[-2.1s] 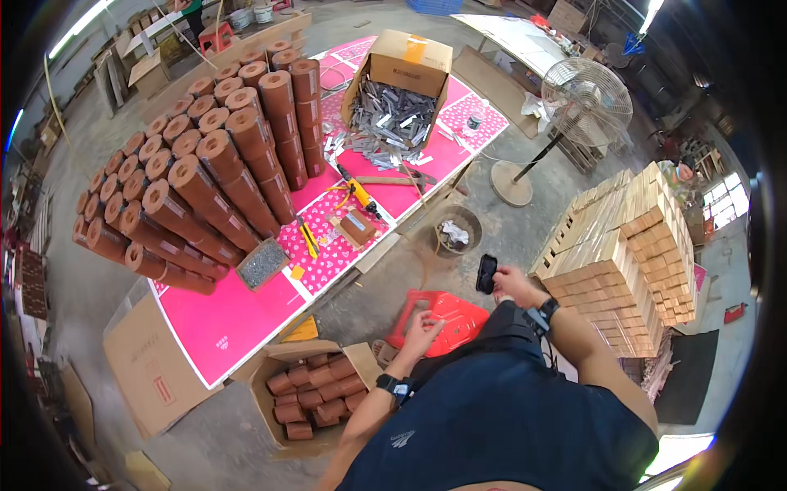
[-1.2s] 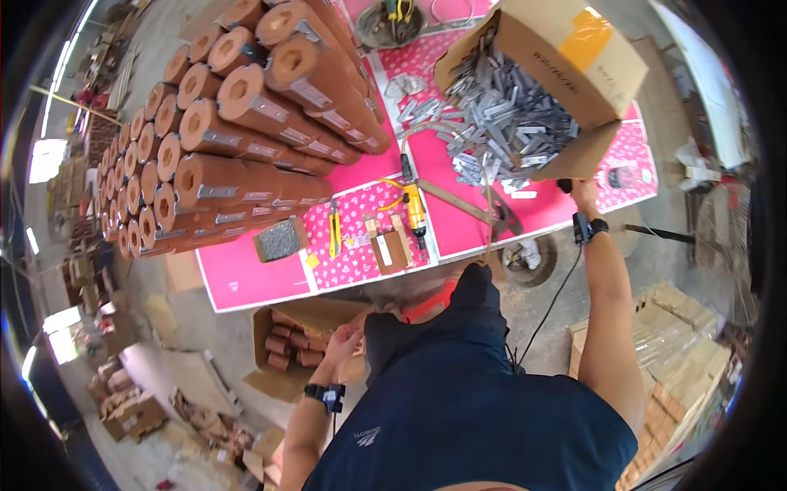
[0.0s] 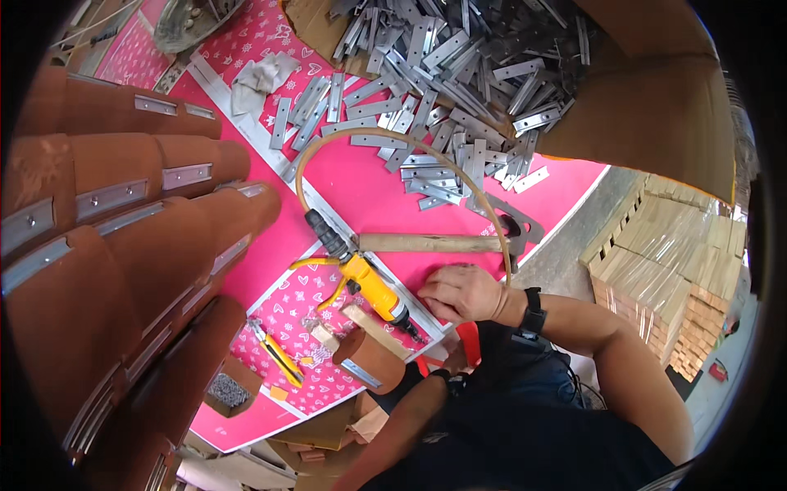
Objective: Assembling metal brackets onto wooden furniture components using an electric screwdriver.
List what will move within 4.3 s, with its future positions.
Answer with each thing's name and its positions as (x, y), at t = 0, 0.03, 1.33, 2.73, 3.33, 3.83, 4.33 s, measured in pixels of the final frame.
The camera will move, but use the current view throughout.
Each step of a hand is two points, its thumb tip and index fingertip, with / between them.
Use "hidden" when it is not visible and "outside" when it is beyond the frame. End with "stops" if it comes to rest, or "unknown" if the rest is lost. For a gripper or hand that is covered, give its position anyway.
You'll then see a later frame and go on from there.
tan air hose: (437, 153) (437, 153) (486, 152) (544, 121) (544, 83) (585, 101) (527, 129)
left hand: (474, 358)/(469, 338) (472, 357)/(468, 337) (423, 371)/(415, 357) (415, 370)/(412, 362) (405, 386)/(400, 377) (396, 378)/(391, 369) (400, 354)/(364, 346)
right hand: (433, 306)/(425, 294) (436, 303)/(430, 292) (492, 287)/(486, 277) (514, 250)/(508, 227) (553, 184)/(554, 180) (651, 164)/(652, 161) (437, 274)/(438, 261)

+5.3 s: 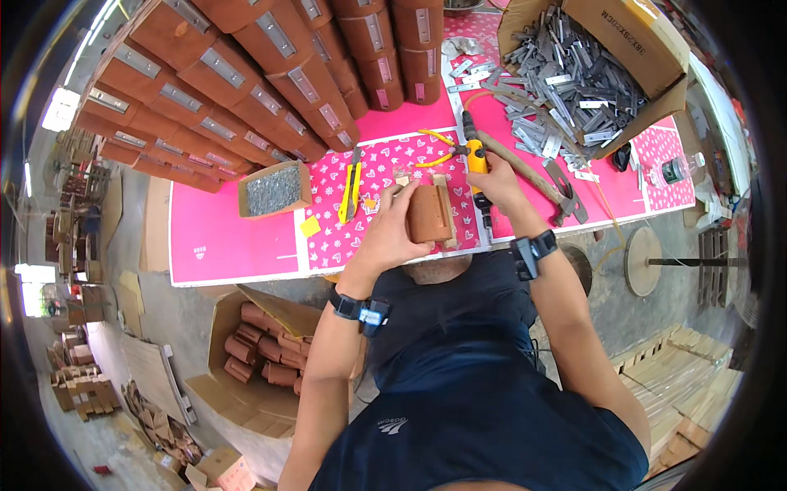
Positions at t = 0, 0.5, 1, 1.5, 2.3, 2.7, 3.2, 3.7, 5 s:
yellow power screwdriver: (476, 164) (518, 203) (519, 201) (519, 202) (519, 198) (523, 198) (517, 205) (515, 197) (517, 198)
brown wooden cylinder: (427, 214) (426, 216) (427, 216) (423, 214) (431, 214) (445, 231) hidden hidden (424, 217)
flat metal bracket: hidden hidden hidden hidden hidden hidden hidden (534, 129) (420, 199)
left hand: (428, 246)/(412, 182) (424, 234)/(407, 189) (412, 205)/(408, 199) (392, 183)/(389, 183) (434, 247)/(426, 184) (481, 190)/(479, 155) (519, 150)/(531, 138) (524, 139)/(522, 124) (421, 200)/(415, 177)
right hand: (468, 176)/(479, 154) (505, 214)/(490, 191) (510, 210)/(490, 187) (509, 209)/(488, 186) (509, 209)/(489, 188) (501, 212)/(483, 191) (490, 216)/(478, 205) (494, 214)/(473, 196) (503, 204)/(482, 186)

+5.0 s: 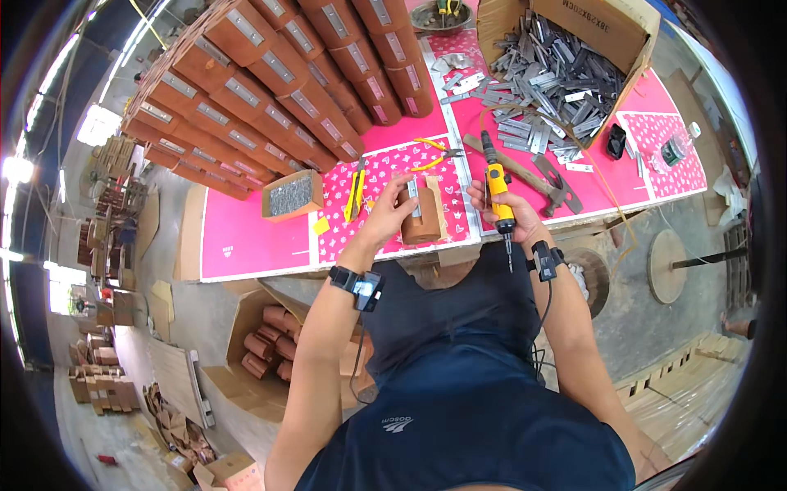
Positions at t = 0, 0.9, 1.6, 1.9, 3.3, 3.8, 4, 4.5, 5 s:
yellow power screwdriver: (498, 188) (506, 194) (510, 192) (504, 190) (468, 155) (469, 166) (469, 165) (449, 181) (420, 160)
brown wooden cylinder: (421, 215) (412, 211) (401, 214) stops
small screw: hidden hidden hidden hidden (438, 243) (437, 246) (437, 246) (432, 240) (423, 216)
left hand: (417, 200)/(413, 181) (437, 246)/(418, 190) (414, 231)/(384, 189) (305, 200)/(301, 198) (431, 253)/(432, 236) (434, 252)/(434, 243) (433, 252)/(433, 243) (429, 243)/(426, 235) (422, 222)/(419, 215)
right hand: (494, 199)/(476, 186) (504, 204)/(486, 191) (509, 203)/(490, 188) (499, 205)/(484, 188) (438, 175)/(429, 135) (436, 188)/(425, 149) (436, 189)/(427, 149) (416, 203)/(407, 178) (392, 181)/(384, 166)

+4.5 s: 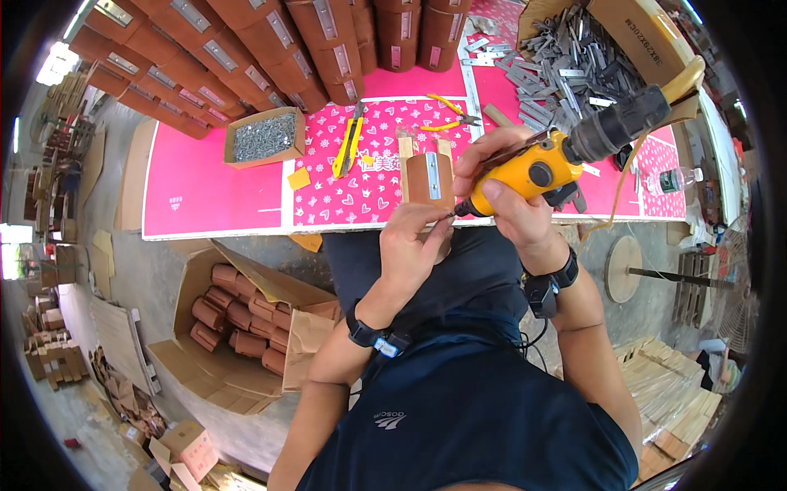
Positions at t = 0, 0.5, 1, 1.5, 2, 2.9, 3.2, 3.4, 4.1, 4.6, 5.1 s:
yellow power screwdriver: (536, 169) (479, 126) (476, 126) (474, 125) (472, 125) (471, 133) (551, 164) (575, 188) (554, 162) (512, 145) (501, 162)
small screw: (448, 217) (435, 185) (437, 185) (438, 186) hidden hidden hidden hidden hidden hidden hidden
left hand: (444, 220)/(442, 210) (433, 192)/(430, 184) (435, 194)/(432, 185) (436, 195)/(433, 186) (454, 212)/(422, 163) (457, 213)/(415, 159) (311, 162)/(299, 150) (274, 141)/(266, 133) (547, 298)/(539, 257) (549, 258)/(557, 254) (538, 251)/(544, 258)
right hand: (484, 183)/(479, 148) (435, 143)/(427, 121) (434, 142)/(426, 122) (432, 142)/(423, 122) (430, 146)/(424, 126) (432, 152)/(433, 135) (516, 163)/(519, 148) (542, 179)/(546, 169) (526, 162)/(529, 153) (493, 154)/(506, 138) (483, 169)/(494, 151)

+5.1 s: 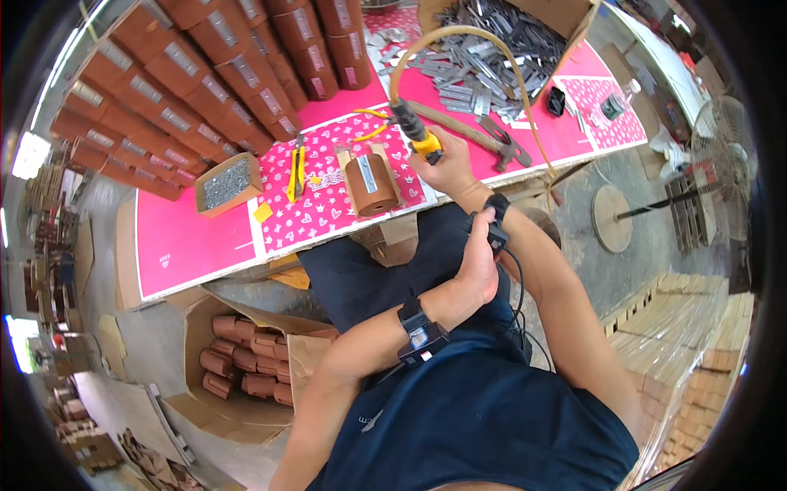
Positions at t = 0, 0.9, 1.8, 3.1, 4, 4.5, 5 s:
yellow power screwdriver: (424, 142) (448, 121) (458, 131) (432, 117) (434, 112) (413, 176) (371, 237)
left hand: (485, 209)/(497, 215) (484, 203)/(491, 200) (488, 247)/(494, 225) (485, 205)/(476, 201) (410, 160)/(412, 164) (254, 150)/(271, 158) (269, 127)/(287, 139)
right hand: (410, 154)/(415, 136) (431, 134)/(434, 121) (435, 136)/(439, 123) (420, 128)/(428, 110) (418, 124)/(421, 109) (375, 193)/(378, 186) (336, 266)/(344, 245)

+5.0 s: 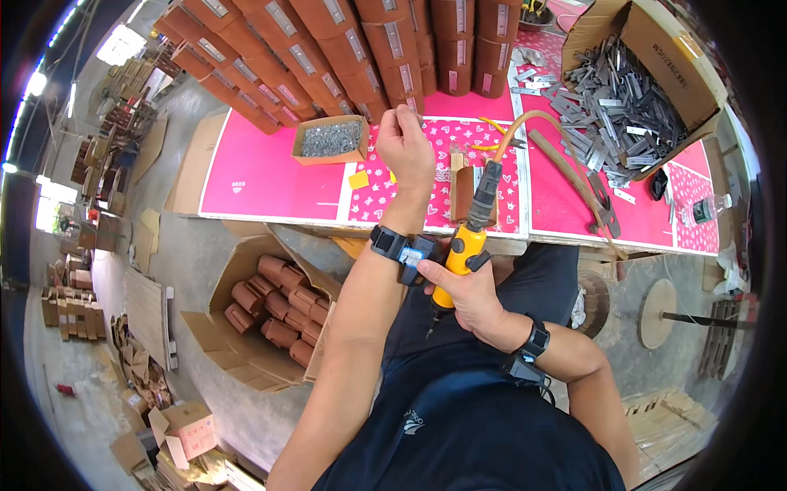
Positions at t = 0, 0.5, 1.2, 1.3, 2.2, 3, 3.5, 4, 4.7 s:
yellow power screwdriver: (466, 250) (461, 265) (454, 273) (453, 272) (445, 299) hidden hidden (463, 307) (615, 216)
left hand: (403, 106)/(417, 123) (458, 133)/(449, 140) (423, 111)/(422, 126) (455, 126)/(446, 136) (465, 150)/(467, 177) (576, 212)/(572, 244) (581, 245)/(568, 279) (525, 190)/(520, 225) (326, 166)/(321, 159)
right hand: (423, 264)/(436, 247) (431, 271)/(433, 266) (417, 290)/(427, 278) (417, 288)/(424, 278) (424, 271)/(417, 263) unknown

